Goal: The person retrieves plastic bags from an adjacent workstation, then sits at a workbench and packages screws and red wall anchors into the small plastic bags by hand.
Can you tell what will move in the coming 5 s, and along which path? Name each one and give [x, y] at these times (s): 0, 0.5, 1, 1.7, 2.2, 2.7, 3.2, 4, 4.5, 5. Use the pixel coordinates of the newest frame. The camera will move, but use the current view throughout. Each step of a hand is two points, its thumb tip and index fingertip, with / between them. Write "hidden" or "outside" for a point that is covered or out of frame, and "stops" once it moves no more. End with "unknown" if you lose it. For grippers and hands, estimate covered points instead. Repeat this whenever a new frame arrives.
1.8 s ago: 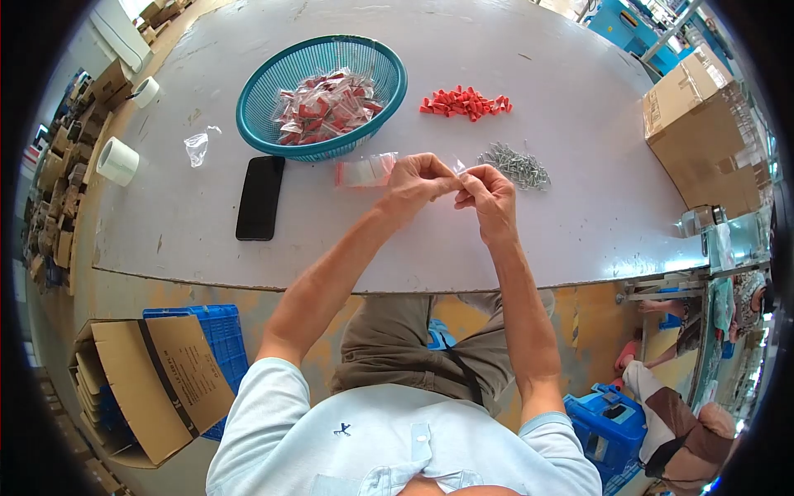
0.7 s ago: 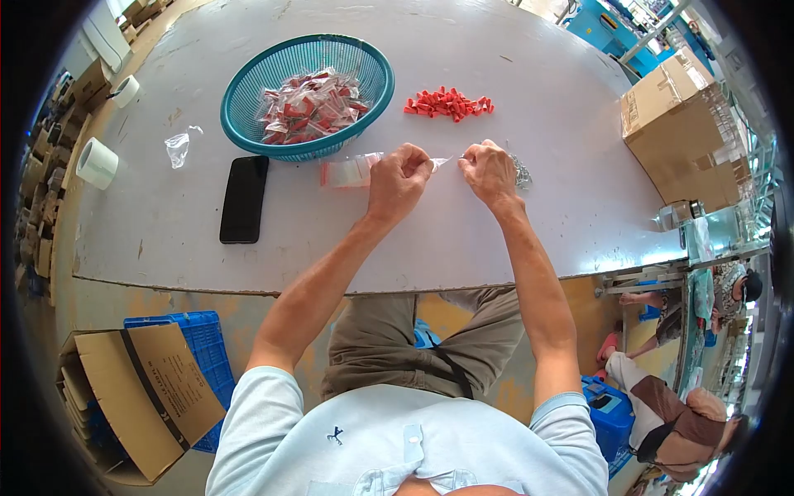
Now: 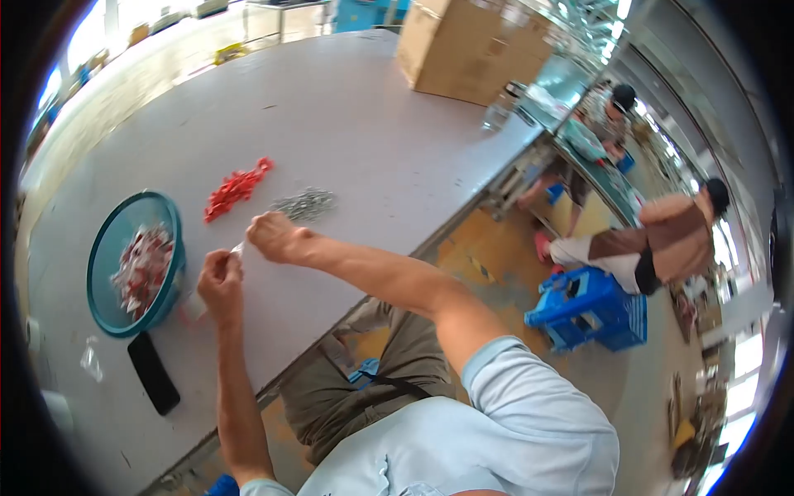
small clear zip bag: [237, 252] [236, 250] [235, 249] [233, 249] [234, 249] [245, 251] [245, 254] [257, 257] stops
left hand: [235, 255]/[234, 255] [232, 254]/[232, 255] [229, 254]/[228, 256] [227, 256]/[227, 254] [229, 254]/[229, 256] [237, 257]/[235, 258] [240, 259]/[236, 258] [254, 262]/[251, 255] [255, 260]/[253, 256] [246, 260]/[245, 258]
right hand: [265, 241]/[263, 241] [264, 250]/[265, 240] [269, 239]/[271, 237] [264, 223]/[258, 217] [264, 244]/[264, 238] [276, 251]/[273, 250] [264, 257]/[265, 238] [263, 258]/[265, 238] [258, 250]/[261, 242] [253, 256]/[254, 251]

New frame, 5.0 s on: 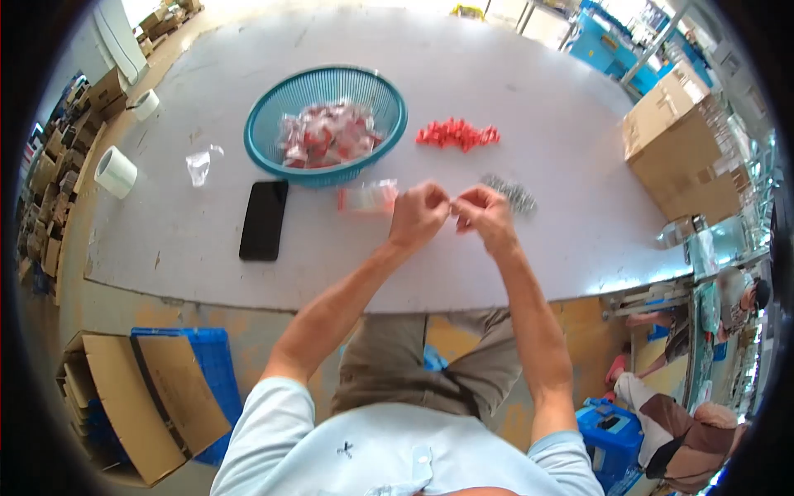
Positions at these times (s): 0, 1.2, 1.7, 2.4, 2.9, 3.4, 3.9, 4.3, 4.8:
small clear zip bag: [450, 205] [442, 196] [440, 190] [452, 206] [447, 193] [443, 193] [448, 196] [452, 201] [463, 217]
red wall anchor: hidden [481, 140] [463, 157] [452, 179] [444, 195] [440, 193] hidden hidden hidden
red wall anchor: hidden hidden hidden hidden hidden hidden [451, 200] [454, 199] [462, 215]
left hand: [445, 202]/[444, 200] [434, 195]/[434, 192] [431, 190]/[431, 189] [446, 206]/[451, 204] [439, 194]/[438, 193] [435, 192]/[434, 191] [440, 193]/[438, 191] [445, 199]/[446, 198] [458, 212]/[459, 213]
right hand: [454, 204]/[455, 200] [481, 141]/[487, 139] [469, 156]/[470, 153] [454, 202]/[458, 202] [471, 172]/[476, 165] [461, 148]/[469, 144] [455, 198]/[461, 187] [458, 199]/[456, 200] [465, 217]/[469, 208]

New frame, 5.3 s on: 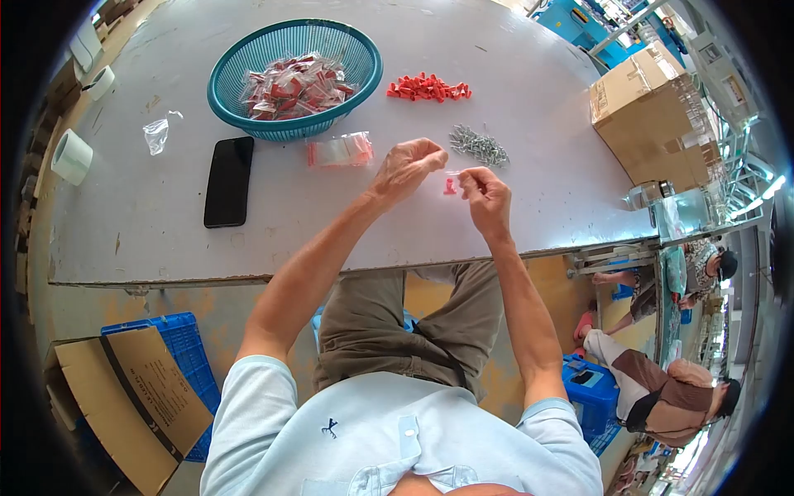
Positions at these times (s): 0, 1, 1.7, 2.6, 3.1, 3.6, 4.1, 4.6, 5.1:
small clear zip bag: [452, 184] [448, 192] [451, 191] [445, 188] [441, 199] [314, 50] hidden hidden hidden
red wall anchor: [449, 191] [442, 198] hidden [440, 197] [436, 204] hidden hidden hidden hidden
red wall anchor: [449, 184] [448, 194] hidden [445, 189] [442, 198] hidden hidden hidden hidden
left hand: [443, 154]/[444, 160] [447, 182]/[447, 180] [442, 179]/[443, 178] [444, 178]/[444, 176] [444, 188]/[443, 185] [315, 47]/[316, 37] [345, 172]/[351, 159] [343, 173]/[346, 161] [357, 172]/[365, 152]
right hand: [463, 174]/[460, 175] [457, 183]/[454, 181] [465, 188]/[465, 188] [459, 184]/[451, 179] [451, 187]/[447, 186] [452, 183]/[446, 182] [384, 151]/[385, 147] [371, 148]/[371, 152] [373, 157]/[376, 145]

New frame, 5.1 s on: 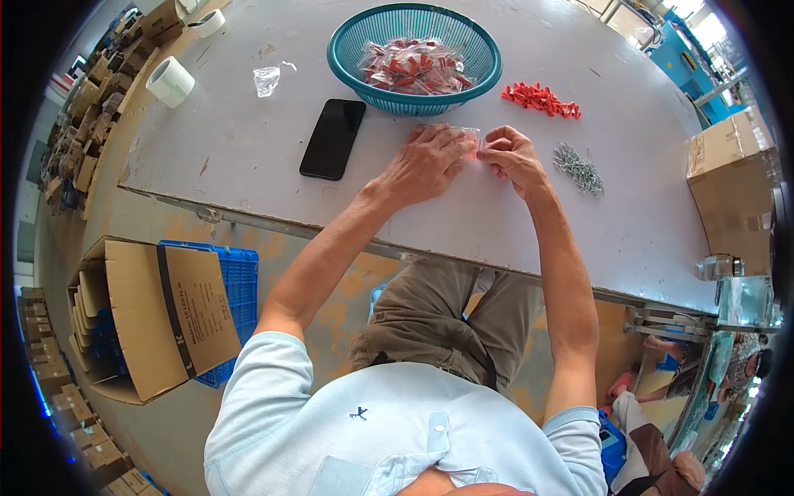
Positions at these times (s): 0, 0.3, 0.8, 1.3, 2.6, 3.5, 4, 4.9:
small clear zip bag: [470, 140] [476, 145] [524, 161] [542, 176] [536, 158] [541, 168] [534, 171] [533, 158]
left hand: [460, 162]/[472, 144] [463, 167]/[474, 151] [477, 169]/[492, 149] [532, 180]/[536, 175] [534, 171]/[526, 169] [535, 170]/[532, 167] [529, 167]/[527, 168] [522, 159]/[521, 156]
right hand: [478, 152]/[484, 141] [485, 151]/[487, 140] [533, 162]/[529, 159] [545, 180]/[552, 172] [541, 166]/[535, 171] [543, 169]/[536, 170] [535, 177]/[537, 176] [562, 166]/[564, 170]

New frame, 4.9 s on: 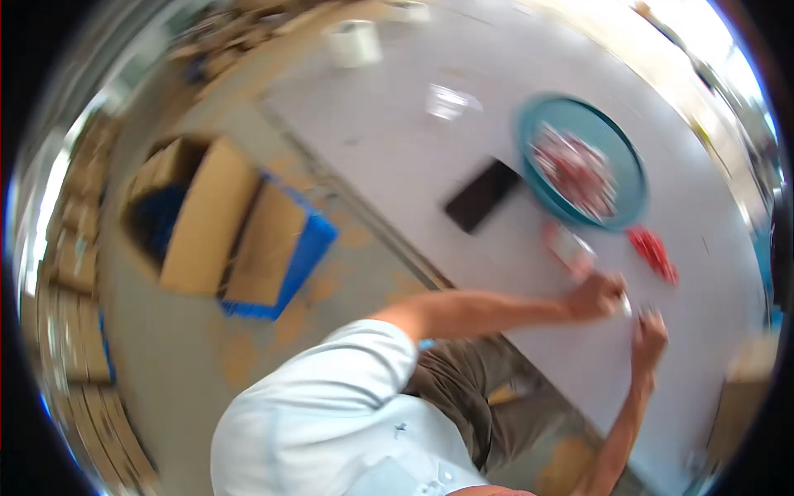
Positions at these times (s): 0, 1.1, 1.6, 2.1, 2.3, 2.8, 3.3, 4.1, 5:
right hand: [642, 320]/[641, 325] [640, 321]/[643, 321] [639, 326]/[638, 327] [629, 324]/[627, 323] [623, 323]/[623, 319] [621, 319]/[628, 318] [631, 313]/[628, 310] [620, 313]/[620, 317] [674, 283]/[676, 282]

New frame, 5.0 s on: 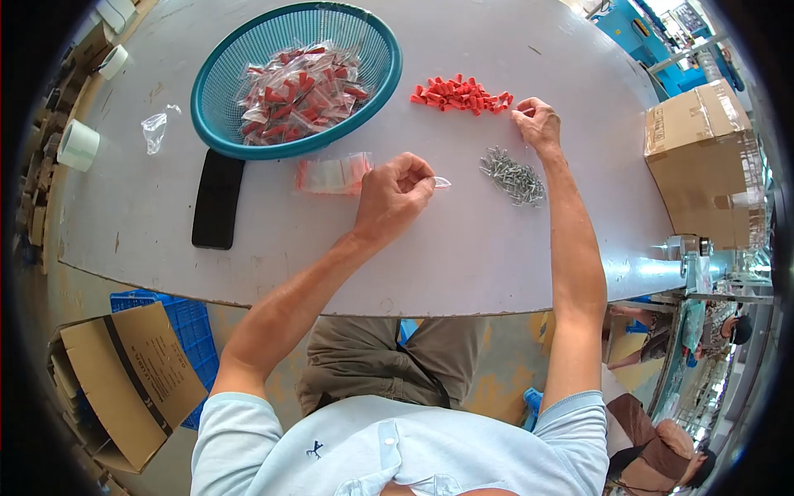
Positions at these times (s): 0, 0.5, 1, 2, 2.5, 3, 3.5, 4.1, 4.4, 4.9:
small clear zip bag: [440, 182] [442, 188] [450, 195] [434, 183] [437, 182] [441, 194] [441, 192] [446, 203] [443, 209] [442, 213]
red wall anchor: [514, 113] [455, 190] hidden hidden [434, 180] [435, 189] [437, 198] [444, 207] [438, 215] [439, 217]
red wall anchor: hidden hidden hidden hidden [456, 180] [444, 190] [443, 189] [445, 198] hidden hidden
left hand: [429, 181]/[429, 178] [432, 186]/[433, 183] [440, 194]/[443, 190] [427, 183]/[427, 179] [427, 180]/[427, 177] [436, 190]/[438, 187] [435, 181]/[433, 184] [438, 175]/[437, 172] [445, 199]/[443, 194] [439, 201]/[441, 197]
right hand: [513, 111]/[517, 108] [460, 195]/[462, 190] [447, 200]/[454, 199] [407, 108]/[414, 101] [463, 183]/[462, 178] [447, 190]/[443, 190] [456, 194]/[457, 189] [460, 194]/[463, 194] [456, 197]/[456, 196] [452, 200]/[450, 199]

